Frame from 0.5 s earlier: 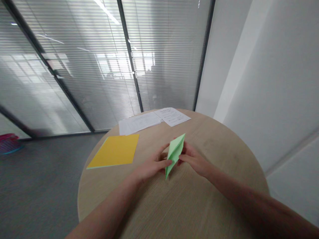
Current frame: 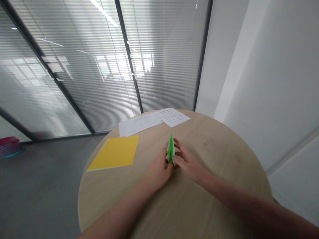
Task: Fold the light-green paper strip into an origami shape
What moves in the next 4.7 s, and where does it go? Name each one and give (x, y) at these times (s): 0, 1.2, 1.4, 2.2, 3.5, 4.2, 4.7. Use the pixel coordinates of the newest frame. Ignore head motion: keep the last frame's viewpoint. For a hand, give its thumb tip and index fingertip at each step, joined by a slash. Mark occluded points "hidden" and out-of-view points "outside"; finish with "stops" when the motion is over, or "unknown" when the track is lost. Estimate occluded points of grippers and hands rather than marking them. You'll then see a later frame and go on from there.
light-green folded paper: (171, 150) (183, 146) (181, 149) (184, 154) (162, 158) (168, 165) (169, 165)
left hand: (171, 161)/(169, 143) (170, 162)/(173, 145) (167, 160)/(172, 144) (170, 159)/(176, 143) (167, 154)/(169, 155) (166, 158)/(168, 146) (164, 161)/(173, 155)
right hand: (173, 157)/(173, 139) (176, 150)/(173, 138) (174, 153)/(171, 139) (173, 153)/(171, 140) (175, 149)/(170, 149) (174, 149)/(169, 155) (173, 150)/(168, 158)

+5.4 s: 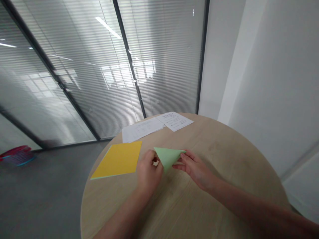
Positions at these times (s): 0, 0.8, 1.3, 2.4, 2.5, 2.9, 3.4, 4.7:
light-green folded paper: (168, 157) (177, 166) (175, 167) (178, 167) (179, 166) (180, 171) (181, 174) (177, 172)
left hand: (157, 160)/(157, 162) (178, 175)/(191, 162) (177, 175)/(186, 158) (178, 180)/(188, 182) (171, 180)/(179, 188) (167, 156)/(170, 157) (171, 164)/(177, 163) (167, 157)/(168, 155)
right hand: (180, 153)/(177, 155) (186, 148)/(177, 148) (184, 149)/(174, 150) (184, 149)/(177, 152) (184, 148)/(178, 151) (183, 150)/(177, 151) (187, 158)/(179, 154) (190, 158)/(182, 146)

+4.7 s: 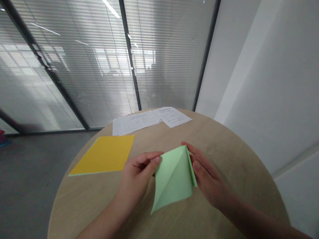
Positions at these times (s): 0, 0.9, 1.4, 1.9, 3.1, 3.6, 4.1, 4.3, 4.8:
light-green folded paper: (174, 177) (171, 155) (167, 152) (168, 159) (168, 165) (169, 164) (170, 165) (171, 169) (173, 171)
left hand: (164, 158)/(164, 156) (163, 156)/(163, 152) (167, 158)/(159, 148) (161, 160)/(162, 145) (161, 156)/(167, 149) (159, 158)/(161, 158) (153, 163)/(162, 154) (155, 166)/(165, 158) (158, 167)/(164, 165)
right hand: (191, 162)/(181, 146) (175, 160)/(172, 146) (173, 165)/(171, 146) (176, 164)/(175, 141) (174, 162)/(173, 146) (179, 160)/(174, 144) (183, 163)/(173, 147) (184, 164)/(173, 151) (187, 166)/(172, 159)

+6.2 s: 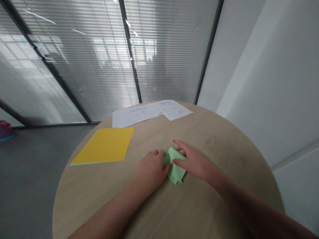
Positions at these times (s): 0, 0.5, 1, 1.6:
light-green folded paper: (175, 166) (173, 158) (173, 155) (171, 162)
left hand: (170, 164)/(164, 160) (165, 155)/(166, 144) (159, 156)/(170, 146) (171, 167)/(174, 158)
right hand: (176, 160)/(173, 140) (175, 156)/(175, 136) (179, 156)/(175, 147) (178, 162)/(169, 157)

